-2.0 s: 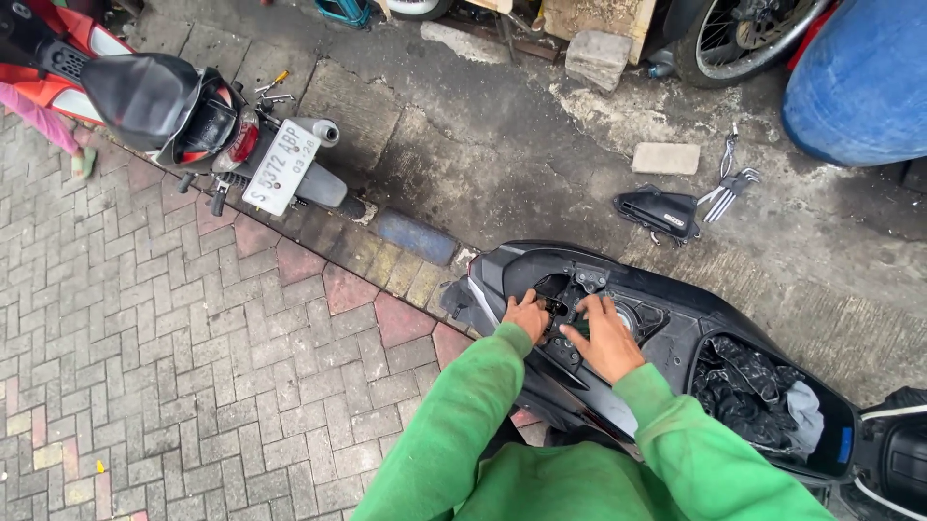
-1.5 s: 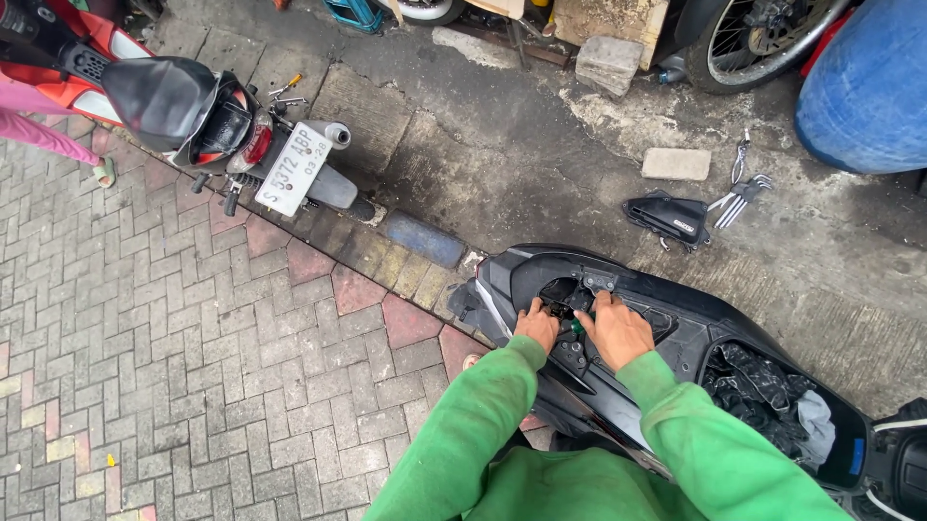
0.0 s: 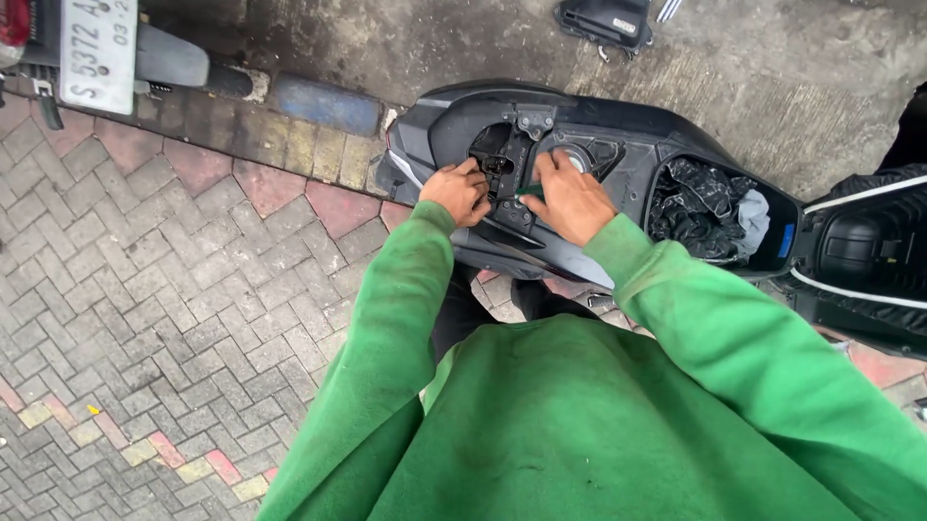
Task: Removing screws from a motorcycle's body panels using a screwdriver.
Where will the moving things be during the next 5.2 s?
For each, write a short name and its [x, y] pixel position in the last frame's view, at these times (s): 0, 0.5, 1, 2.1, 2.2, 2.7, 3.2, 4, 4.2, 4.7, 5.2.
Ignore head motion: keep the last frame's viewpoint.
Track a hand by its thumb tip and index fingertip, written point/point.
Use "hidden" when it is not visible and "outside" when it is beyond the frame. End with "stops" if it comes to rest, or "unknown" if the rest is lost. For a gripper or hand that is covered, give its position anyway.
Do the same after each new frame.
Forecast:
green-handled screwdriver: [523, 194] [496, 186] [500, 196] [489, 192] [492, 196] [500, 196] [498, 198] [492, 189] [493, 199] [498, 186] [499, 194]
left hand: [489, 198]/[481, 193] [481, 196]/[481, 195] [481, 197]/[474, 200] [482, 197]/[477, 201] [482, 197]/[478, 200] [483, 196]/[481, 196] [482, 197]/[476, 200] [484, 194]/[477, 198] [493, 214]/[494, 175] [502, 201]/[490, 201] [499, 203]/[498, 190]
right hand: [529, 202]/[540, 180] [493, 192]/[516, 168] [504, 208]/[506, 181] [487, 196]/[511, 167] [492, 208]/[503, 164] [509, 208]/[507, 173] [502, 213]/[502, 180] [507, 199]/[506, 182] [510, 204]/[507, 182] [576, 367]/[566, 328] [561, 364]/[558, 350]

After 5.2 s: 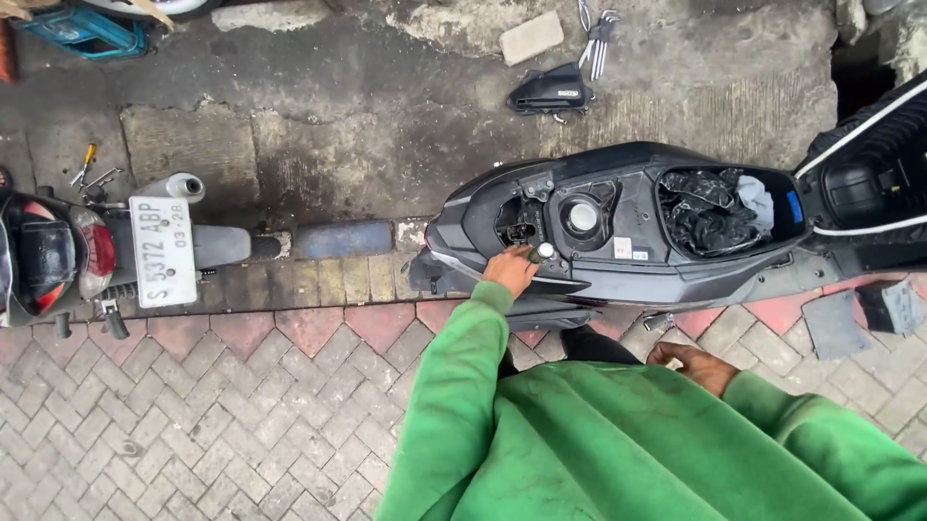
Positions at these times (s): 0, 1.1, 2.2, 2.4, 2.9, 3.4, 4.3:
right hand: [657, 383]/[648, 371] [634, 343]/[619, 309] [606, 336]/[607, 296] [596, 340]/[603, 285] [606, 354]/[594, 320] [610, 345]/[596, 320] [639, 358]/[632, 349]

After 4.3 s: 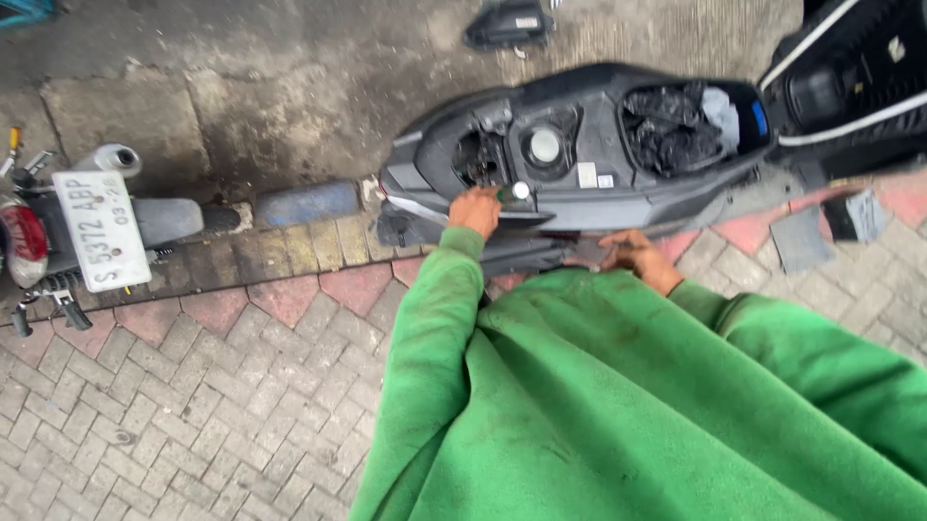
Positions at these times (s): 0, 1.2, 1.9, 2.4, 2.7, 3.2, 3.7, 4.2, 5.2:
right hand: [607, 281]/[601, 273] [582, 273]/[578, 257] [599, 297]/[585, 287] [568, 341]/[566, 339] [575, 392]/[583, 367] [599, 365]/[595, 369] [638, 351]/[623, 344] [641, 338]/[633, 331] [628, 307]/[619, 295]

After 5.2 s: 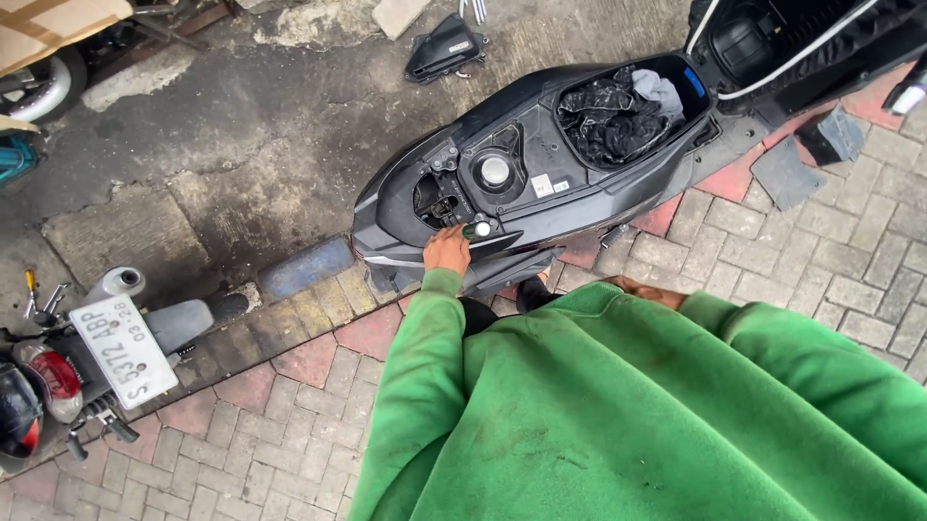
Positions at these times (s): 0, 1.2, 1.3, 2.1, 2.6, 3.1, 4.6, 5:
left hand: [468, 234]/[466, 223] [466, 241]/[467, 231] [469, 240]/[469, 232] [470, 240]/[472, 235] [442, 239]/[447, 239] [446, 243]/[446, 236] [439, 242]/[446, 232] [432, 233]/[441, 214]
right hand: [616, 301]/[606, 289] [598, 316]/[582, 295] [579, 310]/[575, 299] [471, 247]/[469, 226] [464, 233]/[463, 216] [454, 232]/[465, 214] [459, 233]/[470, 217] [468, 234]/[475, 224]

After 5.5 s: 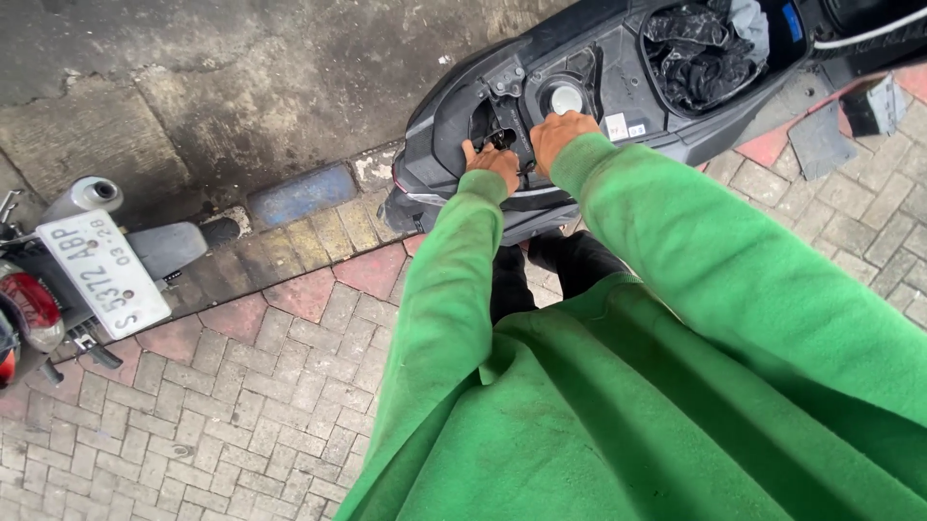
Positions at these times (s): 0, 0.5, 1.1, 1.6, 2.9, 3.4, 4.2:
green-handled screwdriver: [527, 168] [601, 196] [648, 193] [681, 191] [523, 275] [518, 182] [516, 174]
left hand: [514, 174]/[512, 165] [490, 173]/[493, 158] [485, 129]/[479, 96] [535, 222]/[532, 202] [504, 348]/[487, 336] [464, 460]/[481, 463] [328, 376]/[337, 370]
right hand: [536, 165]/[548, 144] [616, 216]/[629, 207] [697, 312]/[700, 322] [683, 216]/[691, 203] [552, 306]/[530, 296] [499, 207]/[499, 204] [496, 208]/[495, 190]

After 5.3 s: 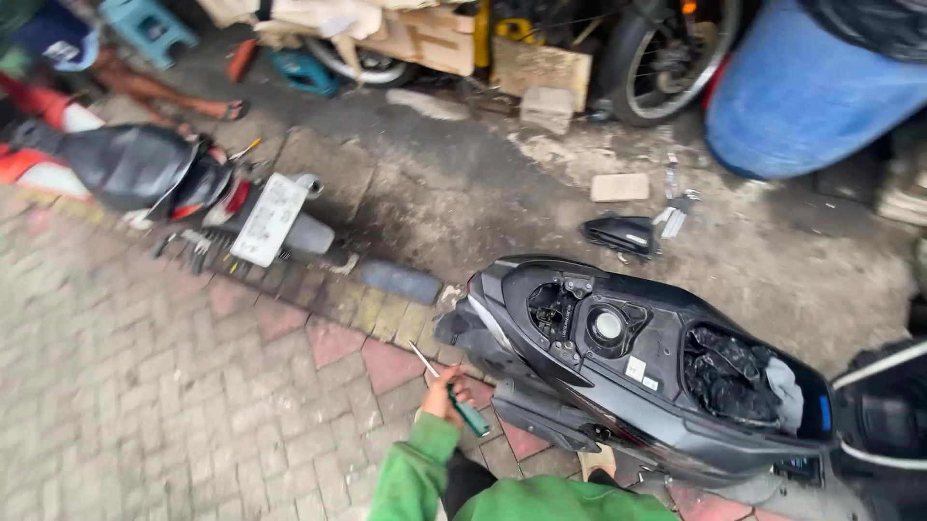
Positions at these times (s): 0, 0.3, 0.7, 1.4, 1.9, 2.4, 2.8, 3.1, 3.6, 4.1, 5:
green-handled screwdriver: [449, 389] [520, 420] [561, 423] [508, 367] [447, 381] [446, 355] [485, 349] [542, 374] [858, 448] outside outside
black scooter seat: [884, 417] [840, 396] [779, 368] [690, 326] [646, 320] [655, 328] [676, 332] [677, 349] stops
left hand: [461, 359]/[469, 366] [518, 388]/[528, 388] [562, 393]/[575, 392] [521, 341]/[535, 345] [453, 362]/[468, 364] [450, 333]/[466, 337] [479, 328]/[500, 329] [542, 354]/[559, 349] [692, 422]/[697, 423] outside outside

